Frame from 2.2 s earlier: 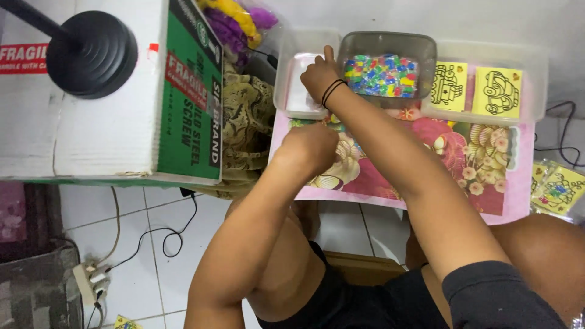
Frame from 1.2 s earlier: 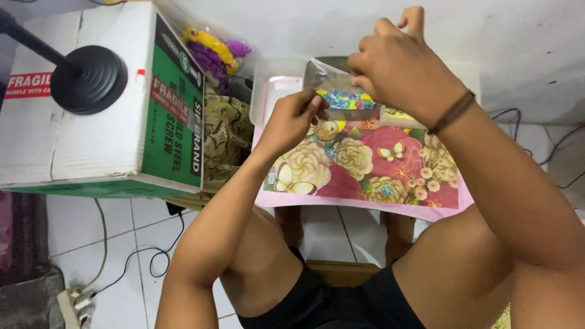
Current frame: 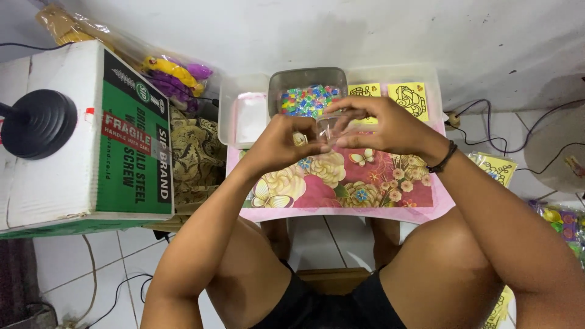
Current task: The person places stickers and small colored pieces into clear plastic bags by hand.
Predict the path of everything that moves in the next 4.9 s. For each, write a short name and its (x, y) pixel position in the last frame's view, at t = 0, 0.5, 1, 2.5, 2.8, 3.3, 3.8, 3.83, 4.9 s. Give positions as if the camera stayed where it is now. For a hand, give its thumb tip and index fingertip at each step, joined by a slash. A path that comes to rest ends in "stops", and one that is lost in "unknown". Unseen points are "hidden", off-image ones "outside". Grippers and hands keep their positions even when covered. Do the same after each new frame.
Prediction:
clear plastic bag: (327, 131) (329, 136) (326, 141) (323, 137) (323, 141) (334, 147) (337, 148) (338, 148) (330, 136)
left hand: (325, 152)/(317, 147) (323, 162)/(317, 153) (327, 163)/(329, 157) (320, 153)/(315, 143) (317, 158)/(319, 139) (326, 171)/(328, 147) (327, 171)/(337, 142) (327, 170)/(337, 141) (312, 156)/(316, 127)
right hand: (339, 143)/(330, 106) (341, 143)/(329, 115) (341, 135)/(346, 131) (347, 132)/(339, 131) (337, 151)/(328, 141) (329, 174)/(321, 159) (325, 176)/(327, 157) (326, 177)/(327, 157) (374, 118)/(373, 111)

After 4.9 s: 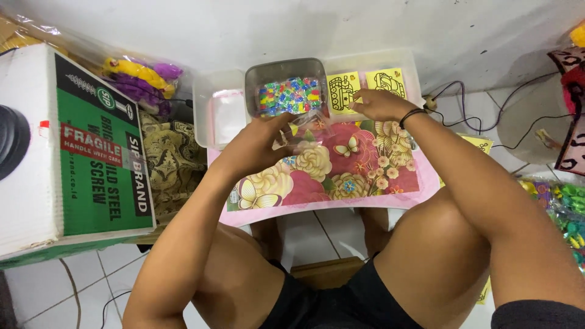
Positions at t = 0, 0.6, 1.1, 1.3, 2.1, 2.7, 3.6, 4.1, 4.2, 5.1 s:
clear plastic bag: (311, 131) (308, 129) (306, 118) (306, 111) (300, 121) (298, 129) (307, 128) (303, 129) (303, 129) (312, 138)
yellow tank sticker: (345, 93) (347, 90) (339, 74) (333, 56) (297, 92) (257, 118) (290, 81) (267, 105) (264, 109) (273, 142)
left hand: (293, 154)/(296, 123) (291, 153)/(294, 123) (297, 149)/(297, 125) (296, 141)/(296, 120) (294, 143)/(289, 118) (297, 138)/(296, 132) (298, 142)/(292, 135) (298, 135)/(295, 134) (298, 135)/(296, 133) (303, 147)/(306, 134)
right hand: (354, 109)/(352, 101) (351, 112)/(353, 105) (360, 81)/(359, 75) (381, 55)/(381, 44) (375, 66)/(379, 40) (375, 75)/(352, 68) (375, 64)/(390, 44) (367, 77)/(368, 47) (366, 79)/(363, 46) (356, 120)/(345, 117)

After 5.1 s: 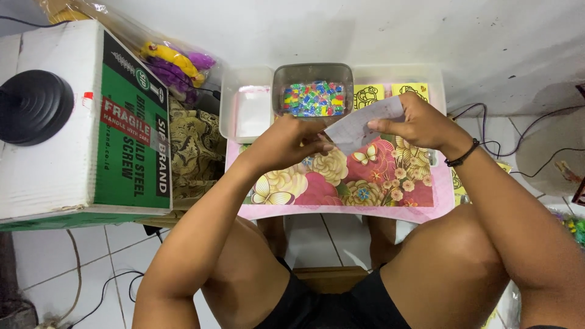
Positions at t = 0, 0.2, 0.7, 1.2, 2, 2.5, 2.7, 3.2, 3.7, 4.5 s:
clear plastic bag: (336, 140) (337, 139) (349, 124) (353, 126) (348, 119) (346, 125) (342, 128) (338, 135) (336, 139) (345, 125)
yellow tank sticker: (365, 124) (368, 123) (372, 118) (362, 123) (344, 121) (341, 127) (338, 131) (334, 139) (331, 143) (339, 131)
left hand: (329, 147)/(333, 135) (330, 141)/(326, 140) (315, 107)/(322, 119) (328, 137)/(325, 130) (325, 126)/(320, 119) (326, 128)/(323, 119) (326, 128)/(323, 120) (328, 130)/(325, 121) (332, 133)/(324, 122) (326, 121)/(327, 116)
right hand: (380, 128)/(370, 124) (382, 126)/(370, 119) (377, 125)/(371, 125) (382, 113)/(366, 96) (379, 102)/(368, 88) (373, 111)/(359, 100) (370, 117)/(358, 106) (364, 124)/(351, 114) (362, 130)/(349, 118) (368, 119)/(358, 97)

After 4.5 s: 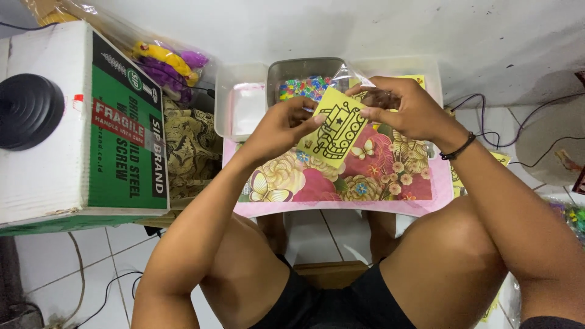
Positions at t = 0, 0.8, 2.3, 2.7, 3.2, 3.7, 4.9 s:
clear plastic bag: (339, 122) (342, 117) (325, 92) (323, 92) (326, 94) (326, 99) (338, 103)
yellow tank sticker: (334, 127) (336, 124) (310, 94) (308, 95) (311, 99) (311, 101) (328, 106)
left hand: (320, 118)/(322, 113) (312, 126)/(313, 123) (289, 103)/(297, 93) (288, 103)/(296, 88) (290, 108)/(296, 94) (294, 105)/(300, 93) (312, 118)/(318, 100)
right hand: (363, 115)/(352, 93) (366, 109)/(355, 91) (382, 77)/(380, 80) (366, 91)/(353, 79) (363, 95)/(350, 78) (362, 97)/(351, 84) (344, 104)/(345, 101)

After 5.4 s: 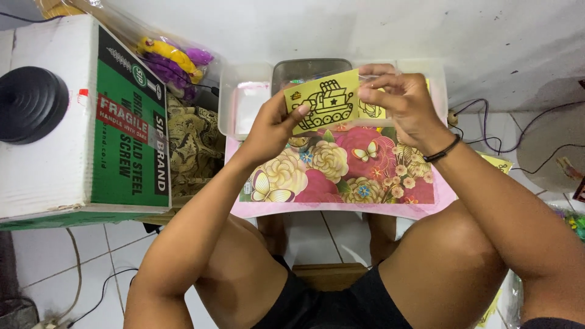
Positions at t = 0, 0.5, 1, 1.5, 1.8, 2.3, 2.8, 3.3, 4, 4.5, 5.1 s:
clear plastic bag: (336, 99) (286, 78) (273, 82) (265, 86) (257, 87) (258, 79) (268, 82) (270, 83) (306, 95) (323, 115) (337, 122)
yellow tank sticker: (324, 102) (271, 82) (258, 86) (251, 90) (245, 89) (246, 82) (257, 85) (258, 86) (285, 99) (307, 117) (321, 125)
bunch of small colored pieces: hidden hidden hidden hidden hidden hidden hidden hidden (357, 81) (355, 108) (343, 114)
left hand: (302, 108)/(309, 93) (256, 89)/(261, 75) (239, 91)/(243, 75) (235, 92)/(238, 77) (229, 91)/(232, 77) (229, 84)/(231, 69) (242, 86)/(248, 74) (243, 87)/(250, 76) (266, 100)/(270, 84) (286, 116)/(292, 101) (303, 125)/(310, 109)
right hand: (360, 91)/(362, 87) (399, 71)/(400, 79) (357, 106)/(356, 103) (345, 100)/(336, 99) (325, 83)/(321, 87) (308, 80)/(306, 87) (307, 88)/(303, 90) (304, 86)/(313, 89) (365, 82)/(364, 67) (368, 111)/(374, 90) (354, 110)/(374, 85)

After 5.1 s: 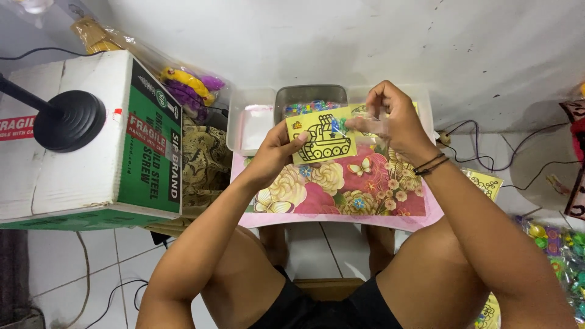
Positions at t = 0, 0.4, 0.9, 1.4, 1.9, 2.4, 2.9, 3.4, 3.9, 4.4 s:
clear plastic bag: (335, 133) (343, 138) (338, 141) (346, 140) stops
yellow tank sticker: (321, 135) (328, 140) (322, 143) (330, 142) stops
bunch of small colored pieces: (340, 125) (331, 132) (329, 136) (323, 132) (322, 132) stops
left hand: (305, 135)/(312, 121) (312, 142)/(317, 130) (312, 140)/(313, 134) (314, 139)/(320, 136) (314, 140)/(319, 137) (316, 138)/(317, 135) (316, 140)/(317, 137) (314, 137)/(318, 138) stops
right hand: (349, 122)/(367, 100) (341, 139)/(343, 129) (342, 132)/(340, 129) (342, 129)/(345, 128) (339, 133)/(339, 125) (333, 133)/(333, 127) (338, 132)/(336, 131) (336, 128)/(335, 126) (334, 132)/(334, 126) (339, 127)/(337, 127)

